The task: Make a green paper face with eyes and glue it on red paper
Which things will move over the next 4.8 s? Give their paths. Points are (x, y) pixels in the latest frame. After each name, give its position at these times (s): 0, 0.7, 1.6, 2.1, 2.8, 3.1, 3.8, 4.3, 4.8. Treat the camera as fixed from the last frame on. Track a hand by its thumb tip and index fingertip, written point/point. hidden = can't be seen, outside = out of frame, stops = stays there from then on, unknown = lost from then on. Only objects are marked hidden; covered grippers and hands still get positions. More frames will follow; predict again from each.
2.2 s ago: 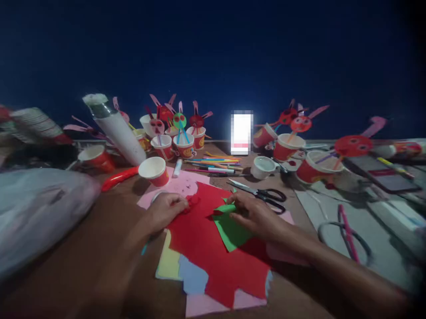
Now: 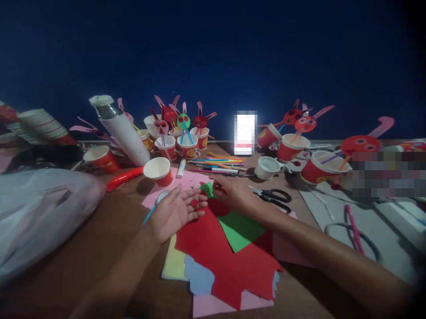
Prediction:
large green paper piece with curved cutouts: (240, 230) (240, 230) (245, 221) (245, 214) (214, 193) (217, 231) (203, 214) (204, 217) (210, 217)
tiny red paper eye cutouts: (194, 204) hidden (254, 200) (259, 195) (268, 189) hidden hidden hidden hidden
left hand: (184, 187)/(200, 191) (201, 193)/(216, 198) (229, 242)/(234, 246) (225, 223)/(231, 225) (189, 197)/(188, 195) (185, 231)/(189, 234) (175, 224)/(177, 224) (179, 226)/(181, 226) (183, 228)/(186, 228)
right hand: (216, 189)/(209, 178) (219, 211)/(215, 213) (258, 197)/(256, 199) (261, 194)/(259, 195) (270, 186)/(267, 187) (256, 203)/(254, 206) (236, 225)/(227, 223) (238, 227)/(234, 230) (247, 234)/(235, 231)

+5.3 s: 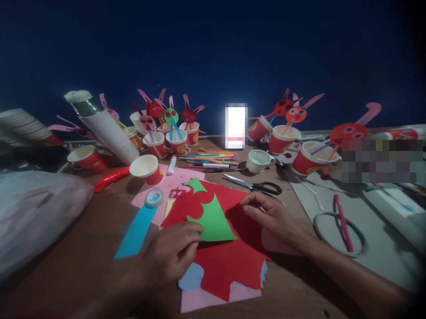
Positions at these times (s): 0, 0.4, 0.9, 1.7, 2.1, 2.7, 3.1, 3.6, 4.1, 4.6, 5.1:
large green paper piece with curved cutouts: (214, 222) (213, 197) (228, 221) (221, 211) (223, 209) (228, 200) (233, 194) (221, 192) stops
large red paper sheet: (218, 245) (218, 245) (218, 245) (218, 245) (218, 245) (218, 245) (217, 233) (209, 206) (207, 196) (206, 192) (202, 190)
left hand: (193, 243)/(203, 242) (196, 216)/(205, 213) (213, 239)/(222, 244) (153, 191)/(158, 192) (167, 204)/(169, 198) (195, 265)/(202, 234) (196, 256)/(201, 234) (180, 227)/(188, 226) (176, 213)/(182, 212) (178, 208)/(183, 209) (178, 208)/(181, 212)
right hand: (245, 206)/(243, 209) (250, 200)/(250, 200) (281, 177)/(283, 176) (240, 226)/(231, 228) (239, 226)/(233, 229) (245, 213)/(239, 214) (250, 208)/(244, 211) (259, 195)/(256, 194) (260, 210)/(252, 210) (233, 205)/(231, 207) (220, 200)/(222, 201)

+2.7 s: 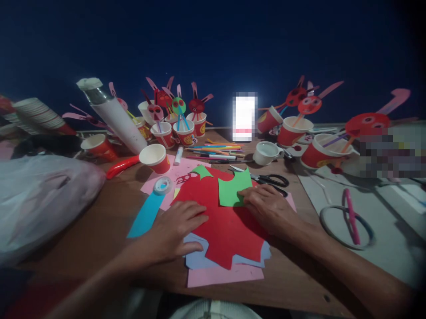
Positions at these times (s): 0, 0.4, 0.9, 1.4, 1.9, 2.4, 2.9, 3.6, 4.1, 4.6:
large green paper piece with curved cutouts: (234, 190) (239, 183) (227, 180) stops
large red paper sheet: (222, 220) (224, 216) (217, 191) (215, 182) (214, 178) (209, 177) (211, 178) (209, 201) (209, 208) (215, 228)
green paper circle: hidden hidden hidden hidden hidden hidden hidden (229, 204) (220, 212) (222, 209)
left hand: (201, 247)/(208, 220) (202, 239)/(207, 220) (187, 212)/(195, 211) (184, 199)/(189, 198) (185, 194)/(190, 195) (186, 195)/(189, 198) (188, 193)/(190, 198) (200, 225)/(206, 223) (208, 241)/(210, 238) (218, 246)/(226, 219)
right hand: (251, 202)/(244, 203) (256, 198)/(249, 201) (266, 185)/(263, 184) (266, 198)/(259, 198) (239, 195)/(236, 196) (226, 190)/(227, 191) (229, 189)/(228, 190) (254, 214)/(244, 214) (232, 218)/(233, 221) (240, 203)/(233, 202)

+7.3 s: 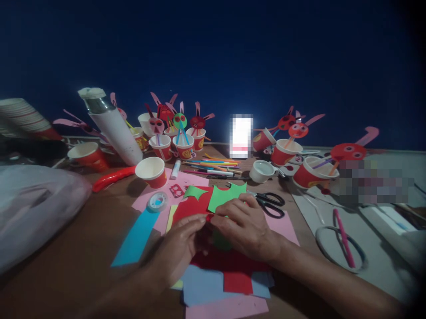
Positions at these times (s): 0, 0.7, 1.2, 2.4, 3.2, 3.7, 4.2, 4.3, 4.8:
white glue stick: (176, 169) (176, 169) hidden (209, 215) (223, 202) (219, 200) (211, 206) stops
left hand: (209, 219)/(208, 225) (201, 208)/(202, 216) (198, 208)/(201, 212) (204, 182)/(203, 193) (196, 200)/(199, 198) (211, 210)/(214, 211) (217, 210)/(219, 207) (215, 208)/(217, 207) (210, 208)/(213, 208)
right hand: (220, 221)/(214, 224) (209, 197)/(205, 197) (171, 170)/(175, 163) (211, 219)/(202, 218) (225, 210)/(219, 207) (224, 211)/(217, 200) (214, 218)/(217, 203) (216, 219)/(222, 207) (224, 201)/(219, 228)

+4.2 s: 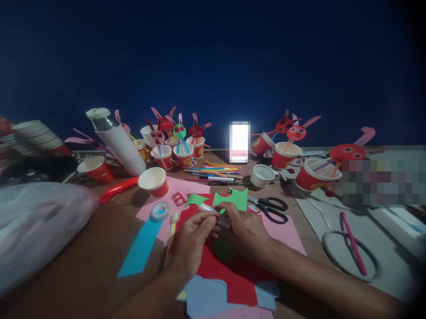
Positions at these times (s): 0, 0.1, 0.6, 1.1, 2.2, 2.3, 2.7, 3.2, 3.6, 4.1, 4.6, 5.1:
white glue stick: (213, 214) (212, 214) (208, 212) (207, 211) (208, 213) (209, 213) (223, 194) (221, 212) stops
tiny red paper eye cutouts: hidden hidden hidden hidden hidden hidden (211, 209) (203, 205) stops
left hand: (217, 218)/(219, 215) (214, 217)/(217, 215) (209, 217)/(212, 216) (208, 215)/(211, 216) (210, 216)/(213, 216) (210, 215)/(213, 214) (207, 210)/(208, 209) (203, 211)/(206, 201) (206, 216)/(208, 201) (205, 221)/(210, 202) (205, 222)/(216, 205) (207, 221)/(212, 205)
right hand: (216, 226)/(218, 210) (217, 227)/(223, 214) (223, 209)/(220, 237) (220, 218)/(221, 240) (221, 213)/(220, 242) (219, 216)/(221, 239) (229, 199)/(225, 207) (231, 219)/(222, 205) (229, 220)/(221, 207) (229, 223)/(218, 208) stops

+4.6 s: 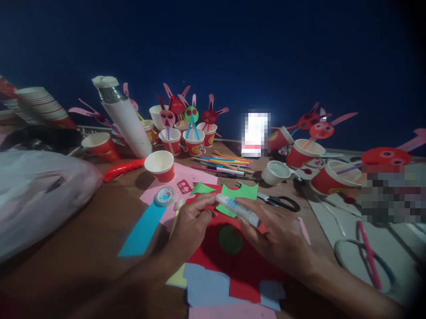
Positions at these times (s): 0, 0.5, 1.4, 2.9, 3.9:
left hand: (213, 213)/(227, 197) (217, 212)/(223, 197) (217, 210)/(221, 192) (219, 212)/(222, 193) (220, 210)/(223, 188)

